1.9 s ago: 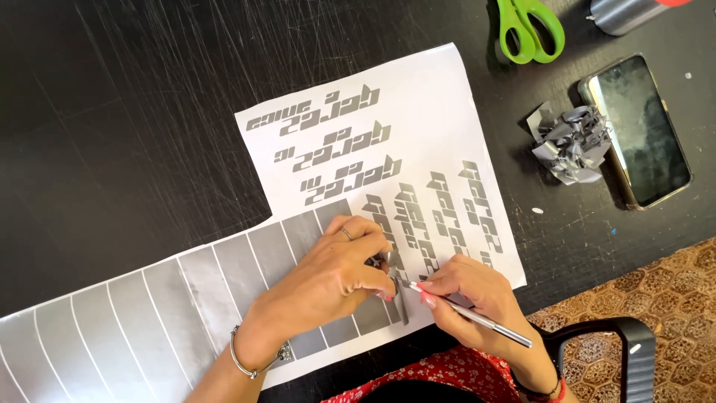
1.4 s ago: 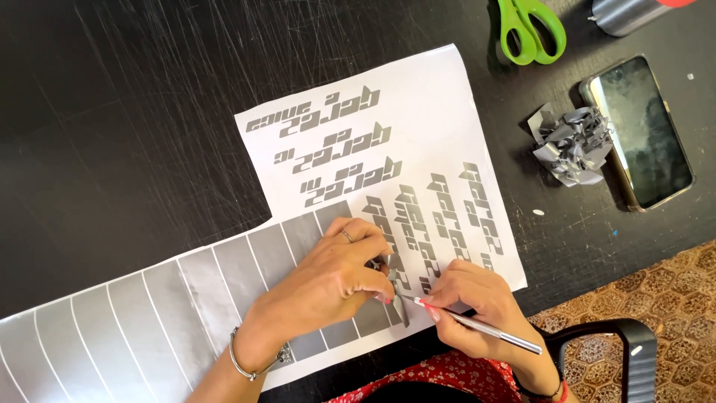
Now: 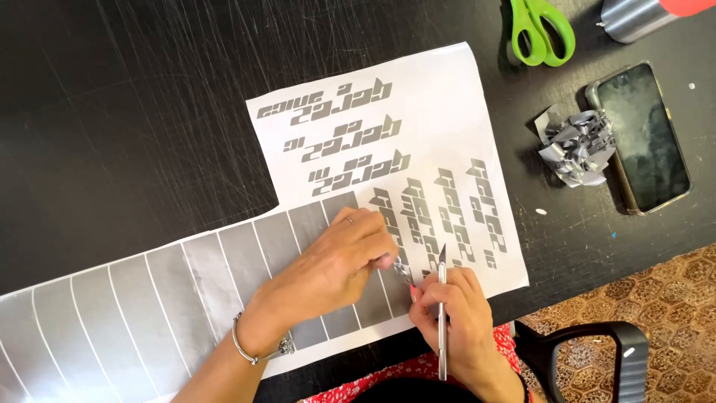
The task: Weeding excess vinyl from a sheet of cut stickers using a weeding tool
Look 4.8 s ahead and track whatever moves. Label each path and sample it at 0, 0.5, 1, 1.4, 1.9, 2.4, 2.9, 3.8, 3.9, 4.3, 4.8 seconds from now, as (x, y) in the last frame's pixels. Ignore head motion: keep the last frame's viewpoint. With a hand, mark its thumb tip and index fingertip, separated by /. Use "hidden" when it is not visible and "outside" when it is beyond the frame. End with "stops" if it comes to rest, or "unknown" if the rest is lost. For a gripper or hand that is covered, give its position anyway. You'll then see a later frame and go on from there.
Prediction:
silver craft knife: (442, 313) (443, 317) (445, 320) (446, 320) (448, 317) (475, 315) (481, 311) (475, 278) (467, 288) (494, 281) (462, 300)
white sheet of grey vinyl stickers: (313, 241) (313, 241) (313, 241) (313, 241) (313, 241) (313, 241) (313, 241) (318, 242) (317, 225) stops
crumpled grey vinyl scrap: (401, 266) (389, 263) (396, 260) (379, 285) (385, 303) (400, 302) (401, 306) (391, 292) (382, 287) (391, 286) (395, 277)
left hand: (360, 253)/(376, 272) (366, 261)/(393, 291) (355, 269)/(403, 236) (366, 303)/(376, 276) (402, 328)/(395, 285) (412, 326)/(418, 323) (415, 339)/(420, 336) (393, 318)/(393, 307) (376, 301)/(382, 297) (402, 314)/(400, 309) (402, 305)/(397, 308)
right hand: (420, 287)/(427, 302) (417, 288)/(430, 308) (416, 293)/(430, 308) (418, 296)/(431, 308) (415, 298)/(433, 302) (459, 294)/(441, 277) (473, 292)/(449, 265) (451, 273)/(433, 251) (438, 269)/(418, 238) (425, 275)/(429, 282) (412, 276)/(424, 277)

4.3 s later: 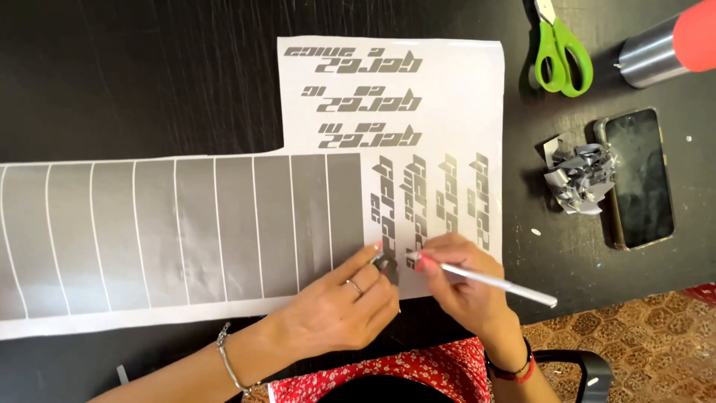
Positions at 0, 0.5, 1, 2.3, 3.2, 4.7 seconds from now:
silver craft knife: (483, 278) (449, 292) (450, 294) (499, 312) (607, 229) outside
crumpled grey vinyl scrap: (385, 264) (388, 259) (389, 256) (315, 347) (606, 172) hidden
left hand: (391, 291)/(389, 289) (391, 285)/(385, 289) (391, 281)/(390, 285) (294, 299)/(296, 294) (373, 306)/(365, 243) (365, 236)/(378, 235)
right hand: (418, 262)/(420, 270) (404, 262)/(416, 264) (405, 257)/(423, 269) (450, 283)/(438, 274) (596, 188)/(608, 172) outside

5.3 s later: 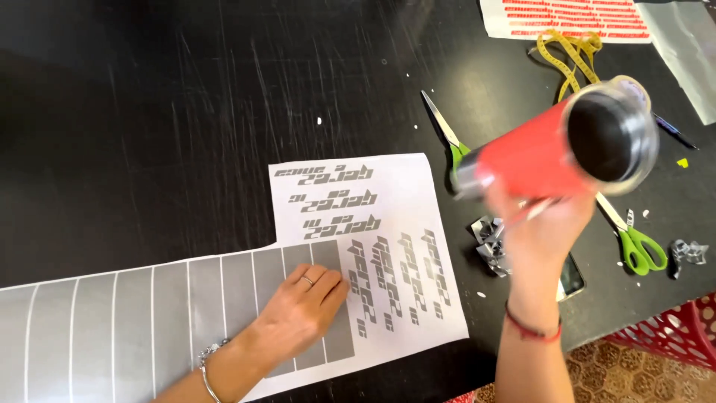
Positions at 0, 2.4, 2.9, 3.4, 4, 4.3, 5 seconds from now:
silver craft knife: (530, 212) (574, 171) (525, 269) (480, 281) (438, 293) (479, 283) (429, 318)
red and steel tumbler: (554, 151) (581, 123) (562, 141) stops
left hand: (329, 282)/(341, 287) (345, 294)/(330, 309) (339, 289)/(334, 289) (334, 288)/(334, 284) (354, 305)/(349, 270) (342, 289)/(335, 254) (358, 328)/(344, 253)
right hand: (486, 172)/(555, 132) (519, 145)/(590, 108) (535, 215)/(560, 208) unknown

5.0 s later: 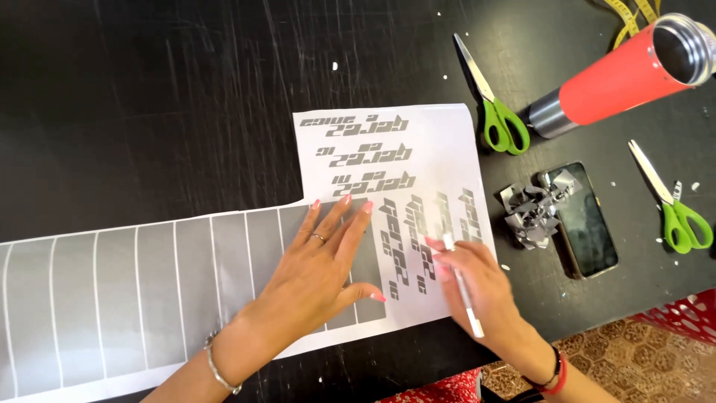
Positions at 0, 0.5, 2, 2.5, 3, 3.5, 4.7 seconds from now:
silver craft knife: (461, 282) (473, 318) (455, 215) (431, 174) stops
grey vinyl strip: (366, 263) (366, 263) (366, 263) (366, 263) (366, 263) (366, 263) (365, 171)
left hand: (381, 295)/(367, 209) (382, 287)/(363, 209) (364, 257)/(342, 211) (377, 264)/(350, 208) (346, 205)/(348, 186) (350, 204)/(360, 189) (358, 209)/(355, 197)
right hand: (441, 267)/(434, 251) (462, 308)/(440, 283) (431, 212)/(418, 212) (410, 166)/(410, 183) (413, 175)/(405, 181) (416, 176)/(404, 182) (411, 177)/(405, 189)

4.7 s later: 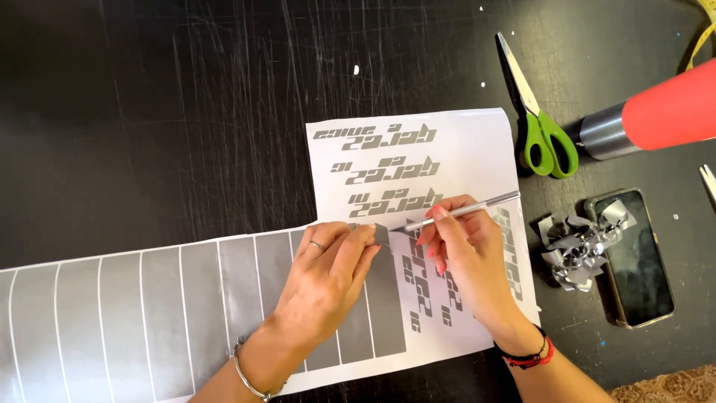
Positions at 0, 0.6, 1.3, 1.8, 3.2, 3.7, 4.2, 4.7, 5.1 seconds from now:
silver craft knife: (456, 213) (454, 215) (454, 213) (448, 219) (448, 217) (450, 374) (433, 354) (432, 355) (420, 341)
grey vinyl strip: (378, 235) (379, 237) (375, 258) (380, 254) (378, 266) (381, 265) (376, 264) stops
left hand: (372, 244)/(370, 233) (360, 242)/(374, 237) (376, 273)/(365, 279) (379, 258)/(376, 253) (379, 279)/(375, 282) (359, 253)/(391, 262) (380, 256)/(394, 254) (348, 251)/(391, 255) (346, 253)/(392, 256)
right hand: (436, 210)/(428, 222) (432, 212)/(431, 223) (435, 212)/(431, 224) (432, 223)/(427, 235) (431, 222)/(424, 230) (434, 336)/(414, 328) (421, 338)/(422, 313) (420, 336)/(418, 315) (408, 329)/(408, 312)

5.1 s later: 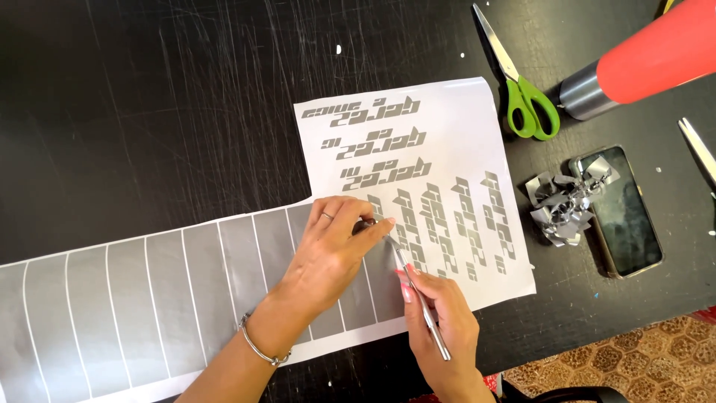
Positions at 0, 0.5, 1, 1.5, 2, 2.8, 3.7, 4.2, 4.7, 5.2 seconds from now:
silver craft knife: (420, 300) (419, 298) (398, 304) (403, 313) (401, 303) (400, 311) (405, 309) (417, 213) (413, 213) (423, 214)
grey vinyl strip: (373, 229) (373, 231) (375, 235) (378, 232) (377, 233) (378, 228) (374, 244) (375, 248) (376, 242) (375, 256)
left hand: (343, 225)/(387, 222) (342, 226)/(383, 227) (354, 225)/(373, 240) (350, 224)/(385, 225) (357, 224)/(385, 227) (347, 222)/(386, 193) (361, 256)/(362, 257) (364, 254)/(366, 257) (377, 250)/(362, 257) (345, 250)/(383, 240)
right hand: (408, 291)/(406, 274) (404, 290)/(405, 276) (392, 291)/(393, 276) (396, 294)/(401, 284) (395, 291)/(396, 274) (392, 295)/(394, 284) (396, 296)/(395, 282) (389, 233)/(400, 226) (388, 234)/(398, 229) (396, 226)/(393, 220)

